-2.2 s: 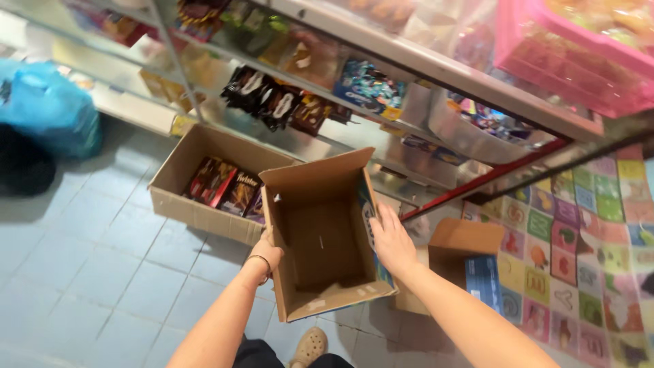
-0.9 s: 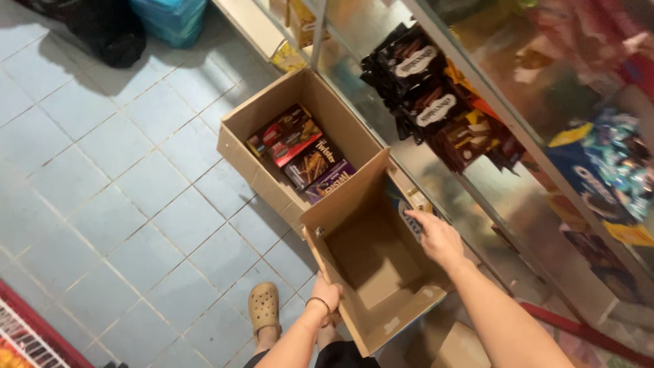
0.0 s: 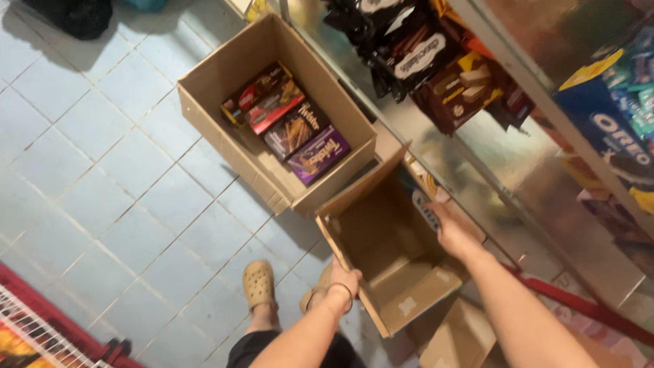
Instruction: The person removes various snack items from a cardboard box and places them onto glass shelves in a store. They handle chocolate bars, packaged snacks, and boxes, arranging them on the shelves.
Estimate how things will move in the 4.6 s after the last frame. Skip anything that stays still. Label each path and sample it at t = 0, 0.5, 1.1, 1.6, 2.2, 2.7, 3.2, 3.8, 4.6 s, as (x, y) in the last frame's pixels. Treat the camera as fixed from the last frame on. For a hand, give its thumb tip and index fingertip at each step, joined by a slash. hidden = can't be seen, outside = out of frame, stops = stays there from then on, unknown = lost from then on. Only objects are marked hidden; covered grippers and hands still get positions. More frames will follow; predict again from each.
blue Aqua cardboard box: (393, 250) (401, 246) (408, 229) stops
stack of black Chocolatos packets: (368, 10) (368, 10) (420, 6) outside (276, 85) (254, 100) (263, 87) hidden hidden
left hand: (357, 275)/(337, 250) (376, 260)/(351, 253) (360, 55)/(342, 28) outside (262, 100)/(260, 84) (247, 116)/(251, 116) (264, 99)/(257, 99) (362, 5)/outside (265, 38)/(274, 26)
right hand: (444, 225)/(426, 205) (448, 159)/(451, 146) (433, 32)/(443, 30) (407, 8)/(414, 7) (278, 76)/(291, 83) (251, 93)/(271, 91) (270, 94)/(279, 84) (349, 37)/(377, 6) (293, 56)/(319, 45)

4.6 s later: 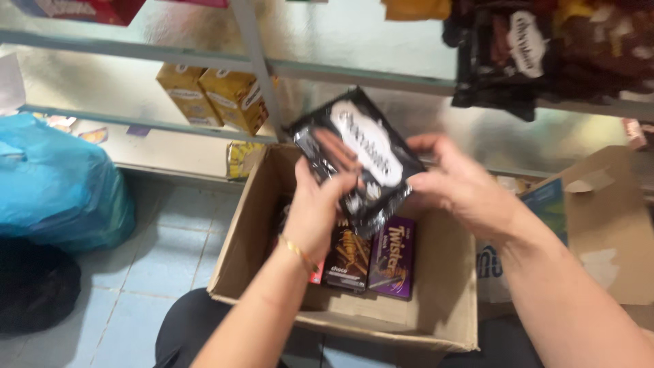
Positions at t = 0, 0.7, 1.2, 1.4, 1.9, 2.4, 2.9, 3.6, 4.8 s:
stack of black Chocolatos packets: (355, 155) (288, 263) (286, 273) (290, 274) (283, 258) hidden hidden hidden hidden
stack of black Chocolatos packets: (506, 53) (506, 53) (506, 53) (506, 53) (506, 53) (509, 52) (367, 178) (287, 275) hidden
left hand: (348, 181)/(331, 158) (295, 253)/(303, 251) (286, 256)/(293, 258) (289, 255)/(278, 262) (452, 105)/(415, 94) (504, 67)/(443, 71) (298, 187)/(298, 184) (267, 244)/(261, 235) (572, 93)/(545, 62)
right hand: (408, 177)/(413, 140) (312, 255)/(317, 238) (305, 270)/(311, 266) (310, 262)/(319, 262) (554, 125)/(555, 130) (560, 69)/(521, 84) (393, 187)/(384, 185) (287, 267)/(288, 264) outside

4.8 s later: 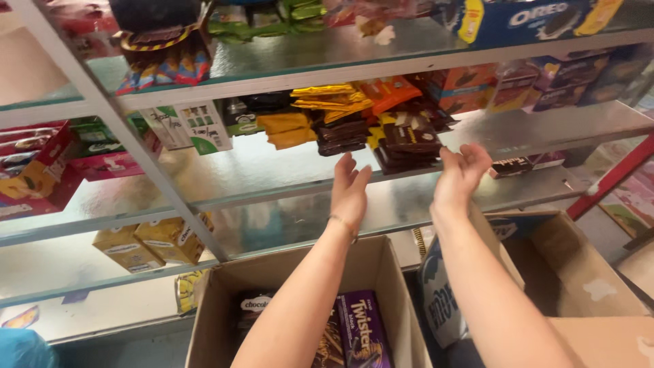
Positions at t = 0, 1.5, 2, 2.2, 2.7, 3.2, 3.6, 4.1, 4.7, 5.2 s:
stack of black Chocolatos packets: (268, 102) (268, 102) (268, 102) (268, 102) (237, 105) (226, 110) (218, 133) (164, 302) outside (245, 343)
left hand: (366, 169)/(349, 153) (271, 154)/(240, 139) (276, 158)/(237, 133) (275, 156)/(236, 135) (259, 166)/(226, 133) (258, 166)/(226, 134) (262, 168)/(229, 139) (207, 261)/(224, 251) (221, 328)/(222, 329) (250, 325)/(258, 322)
right hand: (444, 151)/(466, 144) (320, 120)/(316, 108) (293, 134)/(295, 108) (241, 140)/(245, 94) (235, 122)/(249, 84) (249, 117)/(248, 93) (254, 149)/(245, 133) (279, 273)/(260, 266) (287, 324)/(287, 304) (268, 315)/(268, 322)

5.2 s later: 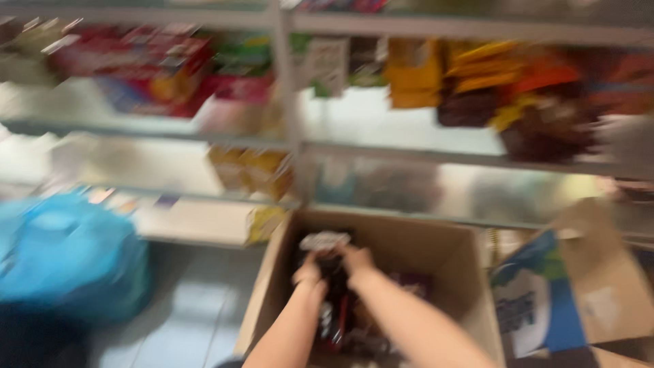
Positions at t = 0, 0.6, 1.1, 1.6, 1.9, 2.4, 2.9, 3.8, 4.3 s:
blue Aqua cardboard box: (567, 296) (567, 296) (567, 296) (567, 296) (567, 296) (567, 296) (567, 296) outside (600, 242)
stack of black Chocolatos packets: (327, 254) (341, 229) (375, 235) stops
left hand: (319, 246)/(326, 246) (336, 225)/(344, 228) (487, 177)/(471, 137) (540, 130)/(513, 104) (547, 137)/(513, 105) (504, 151)/(490, 122) (481, 163)/(477, 146) (487, 168)/(484, 145) (374, 102)/(373, 79)
right hand: (339, 243)/(336, 249) (360, 241)/(373, 233) (491, 176)/(514, 158) (586, 110)/(577, 101) (574, 111)/(569, 101) (611, 131)/(604, 126) (650, 192)/(652, 180) (612, 277)/(649, 246) (421, 113)/(424, 92)

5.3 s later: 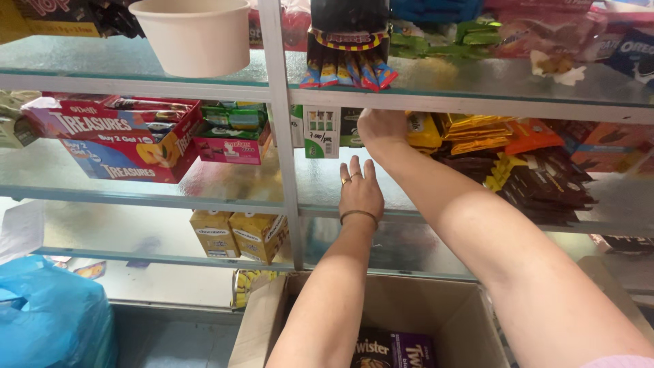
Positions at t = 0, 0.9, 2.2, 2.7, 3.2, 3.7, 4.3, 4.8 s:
golden yellow Chocolatos packet: (421, 131) (412, 125) (403, 128) (387, 126) (483, 203) (483, 206) (486, 205) (484, 200)
golden yellow Chocolatos packet: (475, 130) (475, 130) (475, 130) (475, 130) (475, 130) (475, 130) (493, 122) (525, 138)
left hand: (368, 180)/(368, 160) (370, 181)/(370, 162) (372, 181)/(371, 167) (369, 182)/(368, 168) (361, 181)/(362, 164) (449, 189)/(445, 167) (489, 243)/(468, 185) (483, 238)/(456, 183)
right hand: (369, 113)/(372, 108) (416, 140)/(416, 128) (405, 131)/(407, 115) (402, 148)/(403, 134) (500, 231)/(496, 217) (486, 245)/(491, 218) (530, 106)/(540, 96) (575, 171)/(579, 165)

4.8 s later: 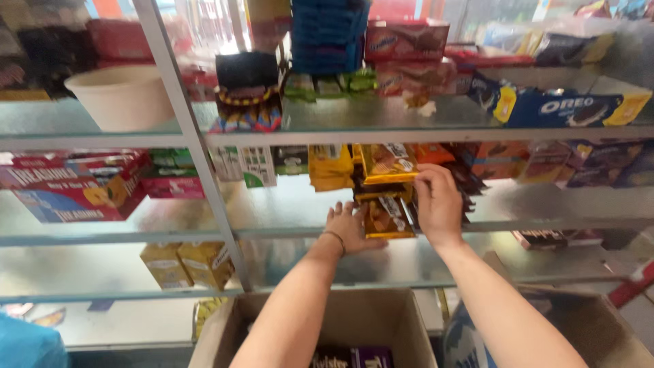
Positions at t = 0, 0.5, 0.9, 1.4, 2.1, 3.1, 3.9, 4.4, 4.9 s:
large plain cardboard box: (317, 335) (317, 335) (317, 335) (317, 335) outside outside (358, 317) stops
golden yellow Chocolatos packet: (386, 216) (388, 226) (385, 228) (375, 239) stops
golden yellow Chocolatos packet: (388, 162) (389, 207) (387, 209) (370, 213) stops
left hand: (384, 248)/(364, 204) (381, 241)/(365, 193) (383, 244)/(374, 193) (354, 226)/(337, 193) (250, 341)/(232, 320) outside/(243, 358) (300, 286)/(295, 257) (293, 242)/(285, 220) (281, 219)/(276, 205)
right hand: (419, 183)/(421, 178) (412, 226)/(415, 221) (406, 232)/(409, 222) (381, 276)/(380, 269) (372, 324)/(380, 310) (445, 318)/(455, 298) (340, 285)/(336, 272) (300, 239)/(302, 231) (293, 221)/(288, 209)

